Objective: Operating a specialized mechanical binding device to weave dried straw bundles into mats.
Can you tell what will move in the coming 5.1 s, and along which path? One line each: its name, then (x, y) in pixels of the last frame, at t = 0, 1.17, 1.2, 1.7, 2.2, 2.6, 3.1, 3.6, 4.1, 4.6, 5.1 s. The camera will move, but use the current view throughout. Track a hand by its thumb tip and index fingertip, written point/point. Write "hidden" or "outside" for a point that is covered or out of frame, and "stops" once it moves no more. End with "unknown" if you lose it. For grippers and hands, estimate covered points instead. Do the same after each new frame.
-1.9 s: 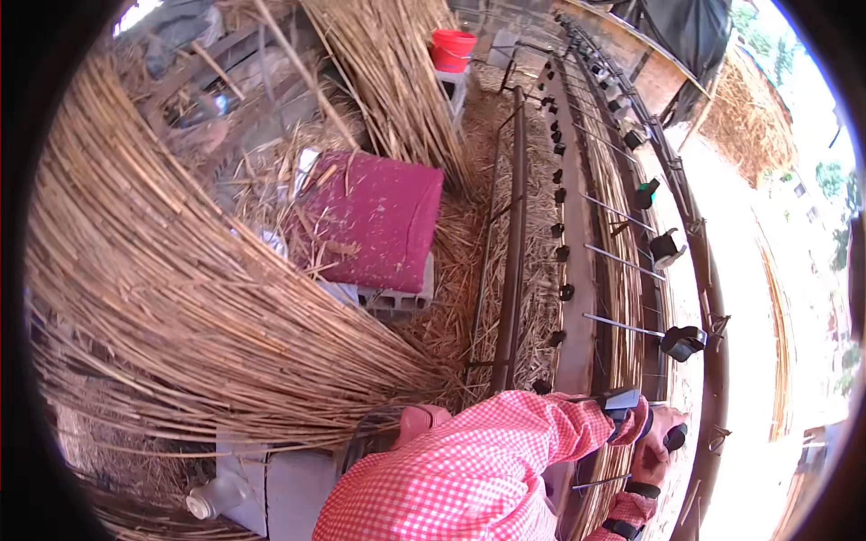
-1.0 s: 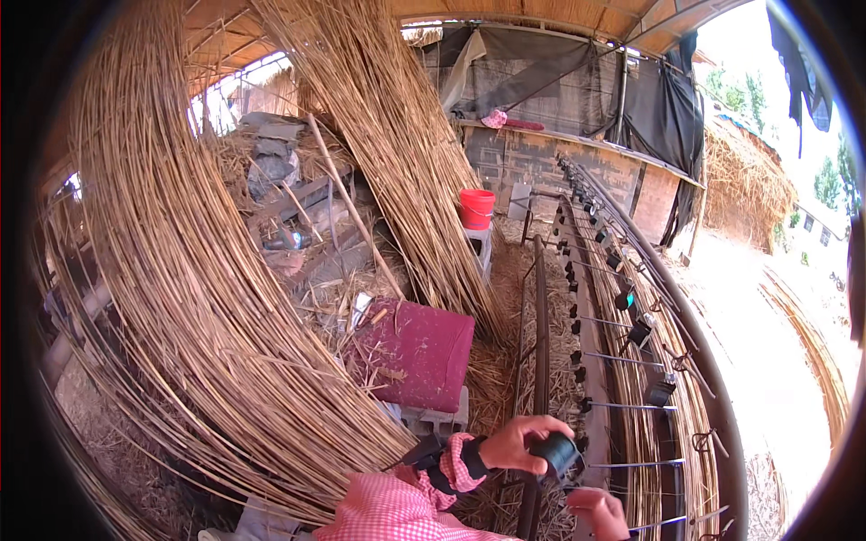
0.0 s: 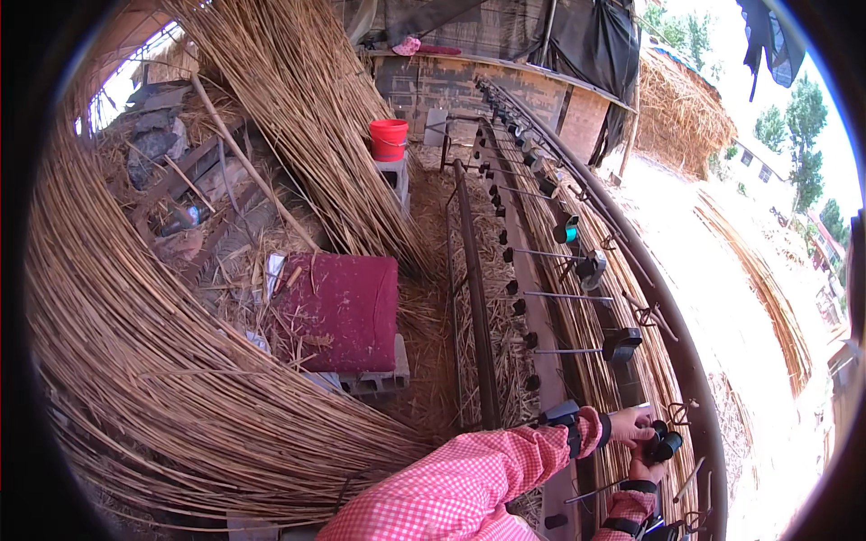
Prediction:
dark twine spool in metal bracket: (666, 444) (644, 433) (643, 432) (650, 435) stops
dark twine spool in metal bracket: hidden (622, 521) (622, 521) (632, 505) (543, 484) (595, 497) (643, 468) (517, 506) (505, 517) (602, 524) (649, 486)
dark twine spool in metal bracket: hidden hidden hidden outside outside (601, 540) (648, 491) (616, 516) outside outside (645, 488)
left hand: (649, 436)/(657, 408) (629, 429)/(629, 408) (625, 421)/(628, 411) (680, 530)/(681, 523) (612, 514)/(615, 503) (593, 500)/(591, 498) (663, 502)/(672, 460) (530, 526)/(565, 510) (496, 523)/(564, 490) (597, 494)/(595, 491) (655, 509)/(676, 473)
right hand: (667, 442)/(660, 430) (616, 486)/(616, 485) (614, 487)/(612, 485) (588, 540)/(579, 532) outside/(618, 539) (656, 520)/(626, 512) (662, 486)/(659, 481) (661, 488)/(660, 489) outside/(553, 531) (648, 526)/(629, 518) (664, 500)/(665, 490)

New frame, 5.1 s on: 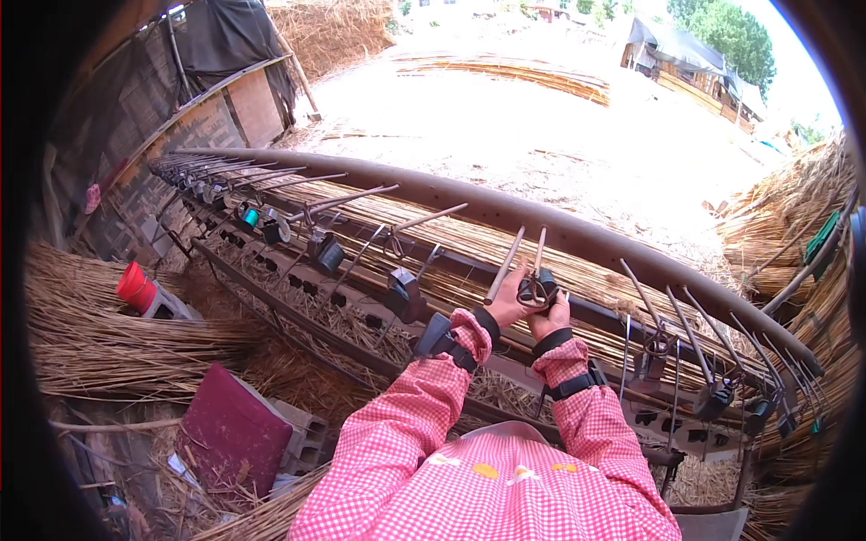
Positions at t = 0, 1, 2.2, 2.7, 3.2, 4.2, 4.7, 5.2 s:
dark twine spool in metal bracket: (539, 287) (518, 372) (542, 328) stops
dark twine spool in metal bracket: (649, 365) (649, 365) (651, 444) (615, 499) (609, 293) (526, 494) (615, 403) (586, 301)
dark twine spool in metal bracket: hidden hidden (648, 436) (626, 477) (622, 292) (532, 484) (588, 418) (585, 319)
left hand: (556, 300)/(537, 260) (525, 393)/(505, 337) (666, 405)/(656, 392) (559, 366)/(554, 350) (589, 297)/(583, 279) (479, 522)/(496, 454) (560, 378)/(555, 366) (606, 324)/(589, 275)
right hand: (562, 281)/(552, 276) (582, 332)/(604, 329) (652, 396)/(618, 398) (611, 426)/(593, 464) (620, 288)/(602, 285) (594, 436)/(547, 430) (617, 372)/(592, 390) (596, 299)/(581, 296)

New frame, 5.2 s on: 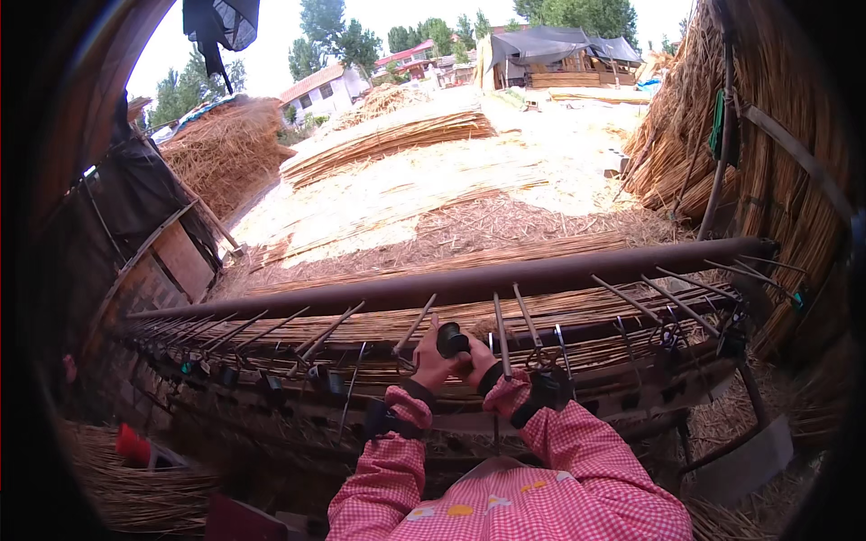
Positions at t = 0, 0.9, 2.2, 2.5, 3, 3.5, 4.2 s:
dark twine spool in metal bracket: (451, 339) (427, 416) (431, 382) stops
dark twine spool in metal bracket: (548, 387) (548, 387) (594, 465) (603, 516) (564, 292) (581, 331) (626, 479)
dark twine spool in metal bracket: hidden hidden (612, 446) (620, 484) (572, 288) (577, 332) (576, 501)
left hand: (472, 351)/(442, 316) (456, 432)/(421, 390) (522, 443)/(515, 440) (528, 393)/(521, 380) (546, 303)/(526, 294) (547, 388)/(530, 371) (561, 444)/(548, 416)
right hand: (469, 331)/(455, 335) (538, 354)/(551, 341) (594, 418)/(567, 432) (579, 450)/(575, 490) (561, 288)/(549, 287) (537, 301)/(538, 299) (583, 477)/(551, 485)

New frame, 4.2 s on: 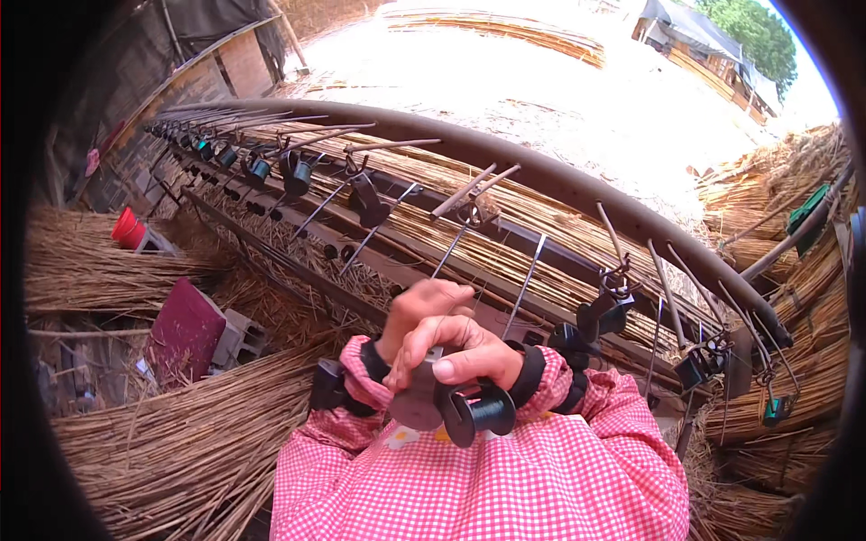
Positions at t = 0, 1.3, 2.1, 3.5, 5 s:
dark twine spool in metal bracket: (478, 413) (472, 301) (471, 249) stops
dark twine spool in metal bracket: (605, 312) (605, 312) (605, 312) (588, 268) (594, 497)
left hand: (461, 341)/(464, 304) (480, 315)/(479, 277) (487, 328)/(506, 310) (558, 321)/(569, 314) (570, 376)/(565, 358)
right hand: (440, 377)/(407, 364) (533, 253)/(534, 247) (516, 338)/(514, 348) (600, 266)/(580, 266) (542, 488)/(519, 490)

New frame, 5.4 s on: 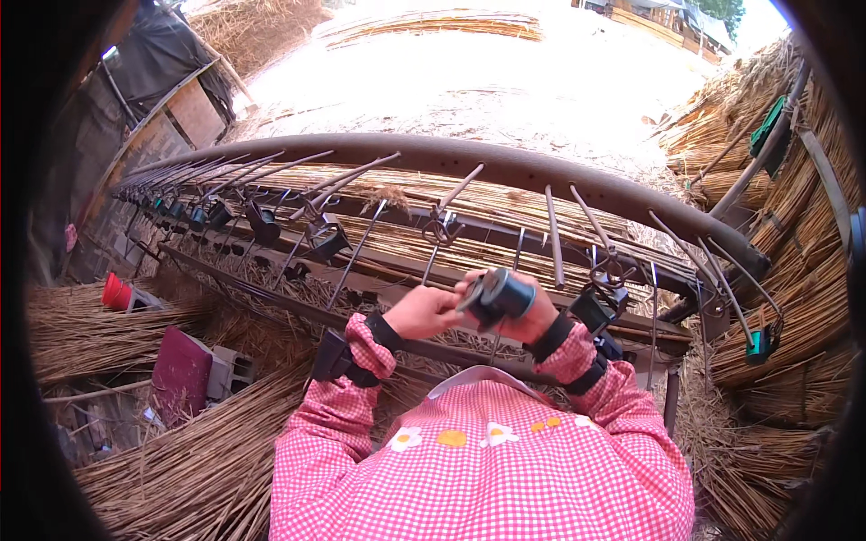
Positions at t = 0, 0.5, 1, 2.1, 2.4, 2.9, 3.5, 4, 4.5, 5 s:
dark twine spool in metal bracket: (506, 293) (474, 230) (462, 332) (460, 272) stops
dark twine spool in metal bracket: (483, 308) (478, 253) hidden hidden hidden hidden hidden hidden hidden hidden
dark twine spool in metal bracket: (597, 306) (597, 306) (597, 306) (633, 314) (534, 367) (553, 403) (586, 254) (546, 234) (478, 381) (644, 437)
dark twine spool in metal bracket: hidden hidden hidden hidden hidden (572, 412) (562, 258) (570, 285) (581, 328) (595, 406)
left hand: (454, 305)/(449, 303) (489, 253)/(463, 199) (479, 322)/(455, 289) (619, 296)/(635, 293) (536, 344)/(543, 336) (500, 357)/(503, 353) (541, 302)/(547, 297) (553, 248)/(536, 217) (480, 391)/(495, 342) (537, 405)/(544, 358)
right hand: (499, 271)/(470, 279) (481, 233)/(464, 233) (516, 257)/(517, 253) (556, 286)/(554, 282) (519, 281)/(513, 296) (561, 367)/(534, 380) (597, 242)/(572, 243) (546, 249)/(536, 261) (554, 234)/(558, 229) (657, 396)/(633, 386)

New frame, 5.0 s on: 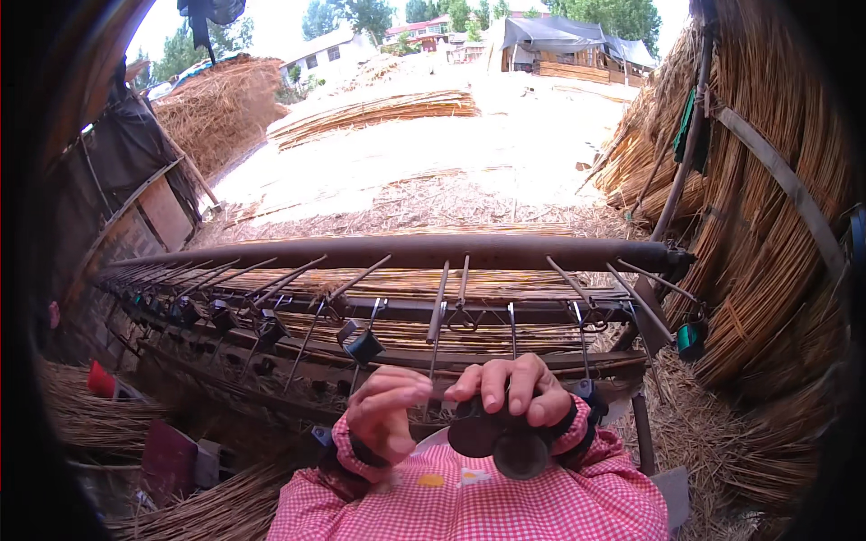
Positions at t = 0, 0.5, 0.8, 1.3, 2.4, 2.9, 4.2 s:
dark twine spool in metal bracket: (518, 449) (501, 320) (498, 289) (473, 322) (468, 408) (458, 337) (458, 371)
dark twine spool in metal bracket: (474, 430) (487, 338) (482, 294) hidden hidden hidden hidden
left hand: (427, 435)/(425, 396) (473, 374)/(469, 375) (469, 303)/(468, 291) (483, 337)/(478, 307) (472, 420)/(494, 397) (420, 333)/(490, 288) (454, 419)/(453, 397)
right hand: (542, 414)/(506, 408) (510, 304)/(486, 312) (506, 291)/(494, 282) (477, 321)/(478, 339) (509, 351)/(515, 352) (474, 317)/(466, 303) (508, 374)/(510, 381)

